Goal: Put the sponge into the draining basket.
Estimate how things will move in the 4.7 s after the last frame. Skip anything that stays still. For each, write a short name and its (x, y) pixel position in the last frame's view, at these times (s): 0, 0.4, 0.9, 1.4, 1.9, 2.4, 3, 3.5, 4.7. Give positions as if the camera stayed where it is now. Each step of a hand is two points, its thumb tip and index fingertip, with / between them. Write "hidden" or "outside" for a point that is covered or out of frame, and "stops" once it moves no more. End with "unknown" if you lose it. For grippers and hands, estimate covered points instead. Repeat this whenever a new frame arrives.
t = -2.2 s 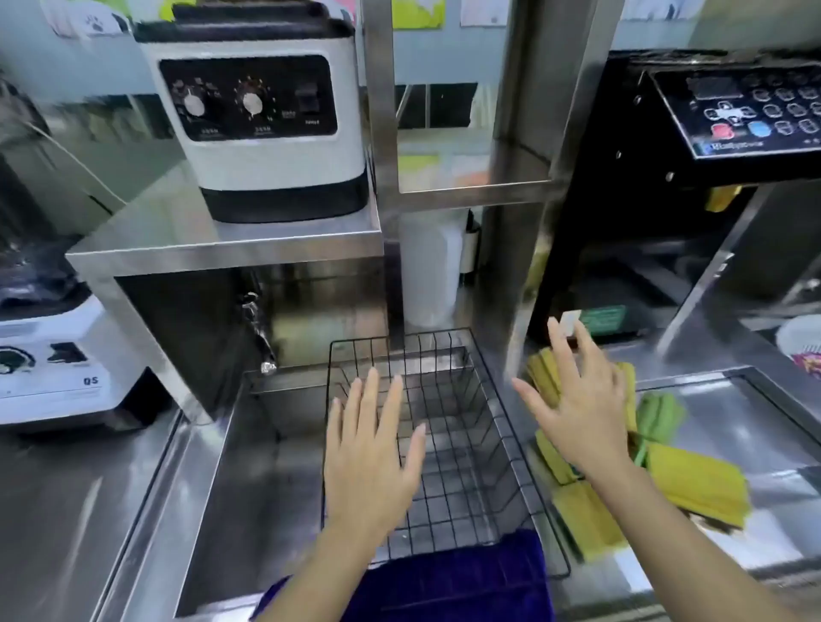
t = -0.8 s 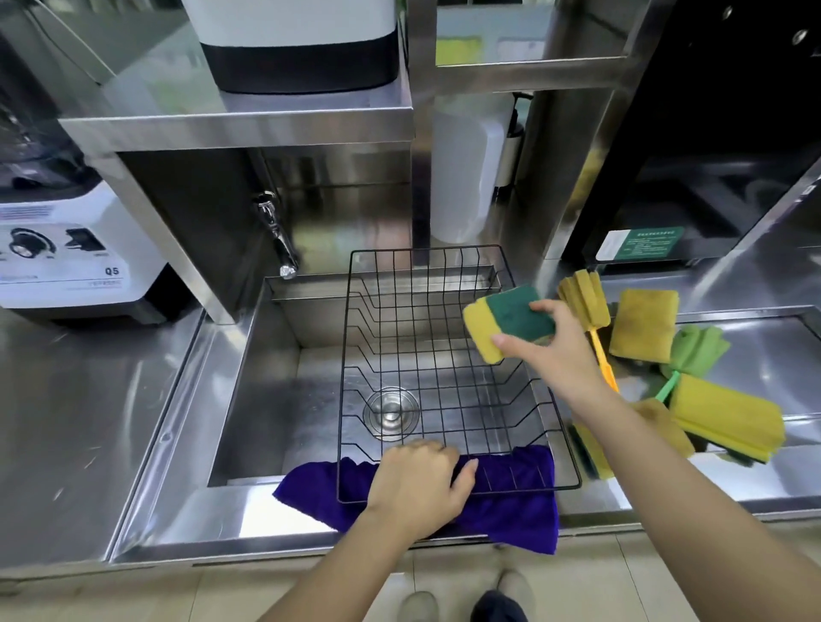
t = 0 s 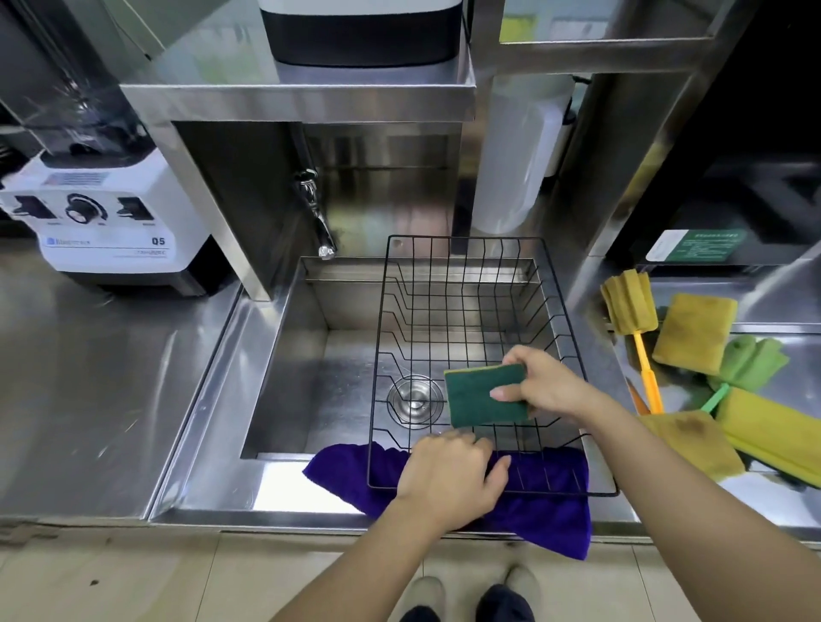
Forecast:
green and yellow sponge: (486, 395) (441, 419) stops
green and yellow sponge: (693, 442) (693, 442) (693, 442) (693, 442) (714, 467) (602, 360) (479, 332) (443, 365) (448, 372)
left hand: (505, 455)/(473, 471) (504, 454)/(481, 456) (512, 458)/(480, 468) (568, 476)/(522, 475) (585, 475)/(547, 460) (526, 457)/(487, 463) (494, 440)/(460, 449) (491, 439)/(460, 450) (634, 469)/(585, 439)
right hand: (491, 394)/(500, 378) (461, 414)/(461, 405) (470, 401)/(474, 378) (624, 365)/(659, 363) (649, 428)/(669, 420) (588, 341)/(585, 327) (487, 341)/(507, 313) (459, 382)/(464, 349) (686, 362)/(687, 348)

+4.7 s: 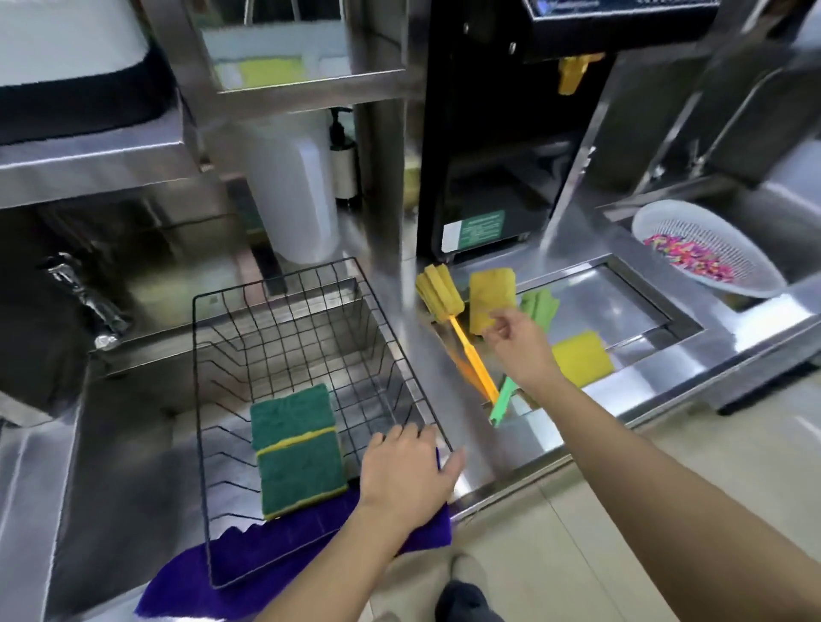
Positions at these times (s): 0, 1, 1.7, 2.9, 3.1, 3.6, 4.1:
green and yellow sponge: (579, 359) (543, 316) (384, 333) (279, 374) stops
left hand: (465, 442)/(431, 430) (463, 447)/(438, 448) (379, 476)/(352, 496) (340, 474)/(319, 495) (338, 475)/(319, 494) (388, 461)/(363, 480) (440, 437)/(417, 434)
right hand: (485, 331)/(485, 319) (540, 298)/(568, 305) (384, 324)/(389, 322) (297, 378)/(294, 354) (296, 373)/(294, 364) (311, 360)/(319, 348) (473, 296)/(488, 282)

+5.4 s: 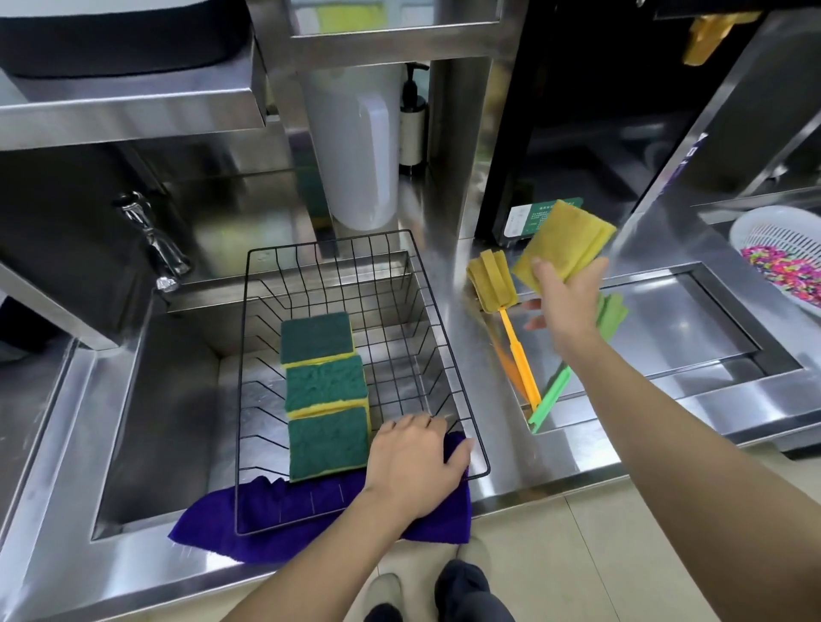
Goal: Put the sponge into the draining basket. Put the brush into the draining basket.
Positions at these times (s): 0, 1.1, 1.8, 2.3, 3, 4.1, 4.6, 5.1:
green and yellow sponge: (563, 246) (337, 275) (310, 279) (306, 299) stops
yellow sponge brush with orange handle: (507, 322) (507, 322) (507, 322) (507, 322) (507, 322) (514, 311) (406, 286) (375, 361)
left hand: (472, 434)/(442, 426) (347, 434)/(335, 455) (351, 436)/(341, 457) (349, 436)/(339, 458) (364, 437)/(346, 453) (455, 452)/(426, 457) (418, 446)/(389, 459) (403, 447)/(381, 459)
right hand: (535, 258)/(565, 262) (365, 275)/(362, 257) (339, 282)/(341, 279) (334, 304)/(334, 276) (358, 308)/(361, 285) (514, 324)/(515, 337) (403, 290)/(407, 306) (372, 373)/(384, 375)

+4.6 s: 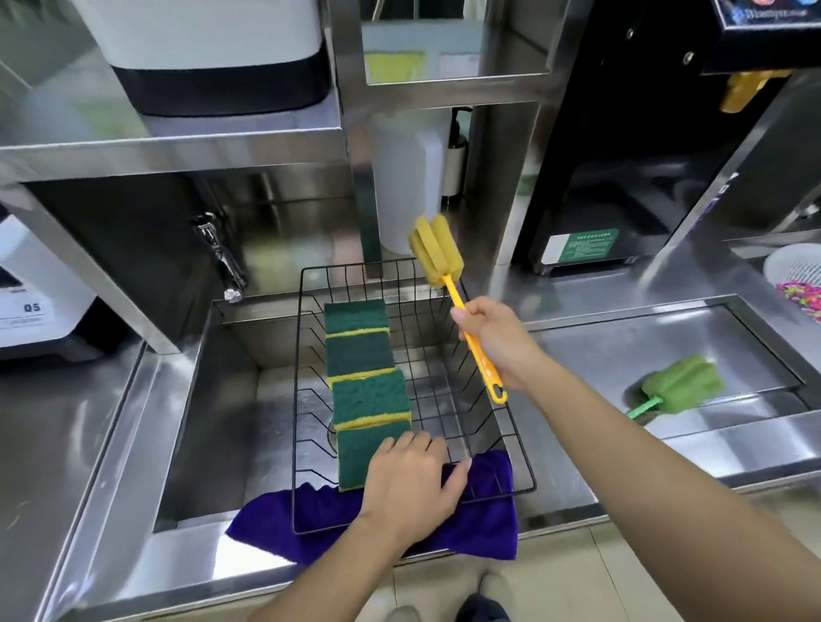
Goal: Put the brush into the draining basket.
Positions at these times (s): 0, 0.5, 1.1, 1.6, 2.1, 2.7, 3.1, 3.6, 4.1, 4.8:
yellow sponge brush with orange handle: (458, 304) (420, 376) (409, 373) stops
green sponge brush: (659, 399) (659, 399) (659, 399) (659, 399) (653, 402) (643, 386) (559, 292) (444, 356) (445, 371) (445, 378)
left hand: (465, 458)/(435, 471) (451, 459)/(427, 470) (450, 460)/(427, 473) (503, 468)/(473, 460) (530, 469)/(498, 451) (519, 466)/(491, 469) (505, 466)/(480, 470) (464, 462)/(440, 469) (463, 462)/(441, 468) (452, 438)/(429, 444)
right hand: (453, 308)/(457, 323) (415, 387)/(426, 390) (415, 401)/(417, 414) (477, 335)/(477, 346) (616, 405)/(649, 381) (623, 400)/(650, 387) (539, 311)/(560, 289) (442, 380)/(445, 350) (461, 407)/(451, 354) (436, 348)/(444, 335)

